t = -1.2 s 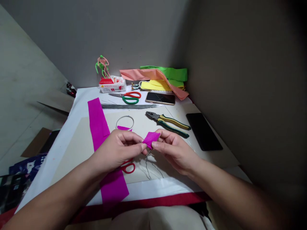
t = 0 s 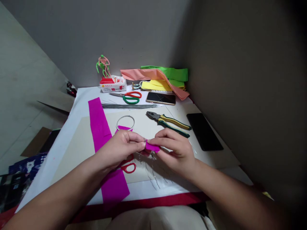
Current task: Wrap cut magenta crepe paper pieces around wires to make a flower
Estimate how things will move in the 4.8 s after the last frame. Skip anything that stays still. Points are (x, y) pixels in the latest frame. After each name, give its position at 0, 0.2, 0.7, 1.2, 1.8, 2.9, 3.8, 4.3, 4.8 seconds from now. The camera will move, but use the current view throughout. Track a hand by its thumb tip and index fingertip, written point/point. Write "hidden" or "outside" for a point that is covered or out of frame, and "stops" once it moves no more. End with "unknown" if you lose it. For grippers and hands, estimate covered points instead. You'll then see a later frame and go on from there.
small magenta crepe paper piece: (152, 147) (150, 148) (150, 153) (147, 154) (148, 151) (146, 147) (149, 145) (149, 139) (150, 137)
twisted silver wire bunch: (152, 161) (151, 162) (151, 161) (153, 165) (152, 161) hidden hidden (154, 145) (150, 146)
left hand: (152, 146)/(150, 147) (149, 146)/(147, 145) (148, 148)/(149, 147) (148, 147)/(143, 154) (148, 146)/(150, 150) (142, 150)/(140, 157) (152, 148)/(152, 147) (150, 144)/(149, 140) (150, 141)/(150, 140)
right hand: (154, 146)/(147, 144) (155, 147)/(145, 144) (156, 150)/(144, 149) (154, 142)/(151, 145) (152, 149)/(152, 152) (151, 154)/(151, 156) (153, 151)/(152, 154) (150, 146)/(151, 146) (150, 143)/(149, 144)

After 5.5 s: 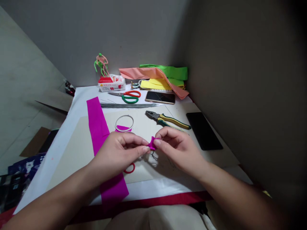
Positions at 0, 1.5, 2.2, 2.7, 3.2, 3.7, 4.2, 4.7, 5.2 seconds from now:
small magenta crepe paper piece: (152, 144) (154, 148) (152, 135) (154, 140) (149, 147) (152, 141) (147, 147) (143, 144) (145, 146)
twisted silver wire bunch: (153, 155) (151, 166) (150, 160) (155, 158) (153, 160) (149, 160) (146, 161) (145, 159) (143, 158)
left hand: (150, 148)/(149, 147) (155, 150)/(152, 163) (150, 141)/(149, 151) (152, 146)/(153, 156) (147, 147)/(149, 153) (148, 145)/(149, 149) (147, 148)/(150, 152) (145, 141)/(147, 145) (145, 145)/(145, 145)
right hand: (154, 142)/(156, 144) (154, 143)/(153, 146) (151, 144)/(149, 141) (152, 144)/(151, 142) (156, 146)/(145, 146) (152, 143)/(148, 140) (155, 147)/(144, 147) (154, 149)/(140, 141) (150, 154)/(139, 140)

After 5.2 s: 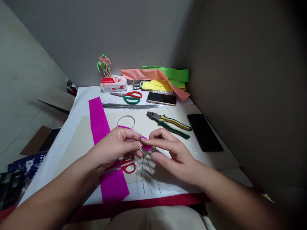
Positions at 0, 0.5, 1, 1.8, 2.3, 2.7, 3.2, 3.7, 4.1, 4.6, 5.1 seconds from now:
small magenta crepe paper piece: (146, 146) (146, 147) (145, 146) (145, 144) (149, 144) (150, 145) (150, 146) (153, 143) (153, 142) (152, 141) (150, 139)
twisted silver wire bunch: (144, 158) (142, 160) (144, 160) (146, 159) (149, 161) (149, 163) (149, 167) (150, 160) (153, 159) (151, 156) (150, 157)
left hand: (147, 145)/(146, 146) (147, 146)/(147, 148) (150, 149)/(149, 152) (148, 147)/(148, 151) (151, 150)/(148, 152) (149, 148)/(149, 153) (148, 151)/(144, 157) (153, 152)/(156, 151) (156, 147)/(157, 146) (155, 145)/(155, 147) (153, 142)/(153, 143)
right hand: (152, 154)/(141, 140) (150, 149)/(147, 140) (150, 149)/(148, 143) (148, 149)/(150, 147) (155, 147)/(154, 147) (155, 148)/(157, 150) (155, 148)/(160, 152) (159, 144)/(163, 150) (159, 144)/(165, 150) (155, 147)/(159, 153) (151, 144)/(153, 141)

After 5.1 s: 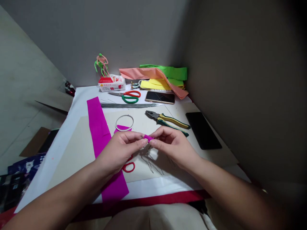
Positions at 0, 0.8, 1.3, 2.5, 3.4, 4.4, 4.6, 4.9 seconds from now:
twisted silver wire bunch: (148, 156) (142, 157) (141, 158) (141, 160) (141, 158) stops
left hand: (151, 140)/(151, 142) (154, 144)/(151, 150) (154, 146)/(150, 152) (149, 148)/(145, 151) (151, 143)/(148, 149) stops
right hand: (149, 142)/(151, 140) (152, 140)/(157, 141) (151, 140)/(155, 141) (154, 148)/(143, 143) (151, 141)/(155, 143) (152, 139)/(154, 143) stops

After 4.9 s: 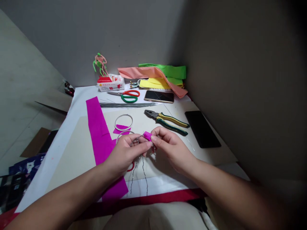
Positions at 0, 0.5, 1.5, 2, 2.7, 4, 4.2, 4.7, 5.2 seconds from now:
small magenta crepe paper piece: (148, 136) (149, 137) (152, 133) (148, 139) (144, 143) (146, 146) (146, 146) (145, 147) (147, 145)
twisted silver wire bunch: (141, 157) (140, 158) (150, 149) (154, 153) stops
left hand: (152, 143)/(147, 150) (153, 145)/(147, 149) (152, 147)/(152, 144) (151, 143)/(151, 149) (144, 146)/(147, 143) (146, 143)/(147, 147) (146, 143)/(147, 148) (147, 144)/(148, 151) (148, 145)/(151, 148)
right hand: (150, 136)/(153, 141) (152, 139)/(154, 139) (154, 135)/(151, 136) (149, 142)/(148, 141) (155, 144)/(144, 145) (155, 143)/(148, 140) (151, 140)/(150, 141) (149, 148)/(148, 146) (154, 146)/(149, 147)

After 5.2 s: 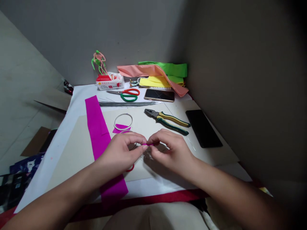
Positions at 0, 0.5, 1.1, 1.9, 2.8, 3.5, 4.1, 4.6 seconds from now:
small magenta crepe paper piece: (147, 145) (144, 145) (145, 148) (150, 149) (148, 150) (148, 136) (143, 133) (141, 134)
twisted silver wire bunch: (152, 153) (150, 154) (156, 156) (164, 159) (166, 160) (159, 123) (156, 145) (160, 145)
left hand: (148, 145)/(151, 149) (143, 143)/(148, 146) (143, 145)/(143, 151) (142, 144)/(154, 143) (145, 144)/(151, 149) (147, 137)/(149, 134) (147, 136)/(147, 134) (143, 134)/(144, 133)
right hand: (154, 146)/(149, 147) (150, 145)/(147, 144) (148, 148)/(147, 148) (153, 152)/(155, 152) (152, 148)/(150, 150) (150, 136)/(151, 136) (155, 141)/(146, 136) (151, 146)/(144, 137)

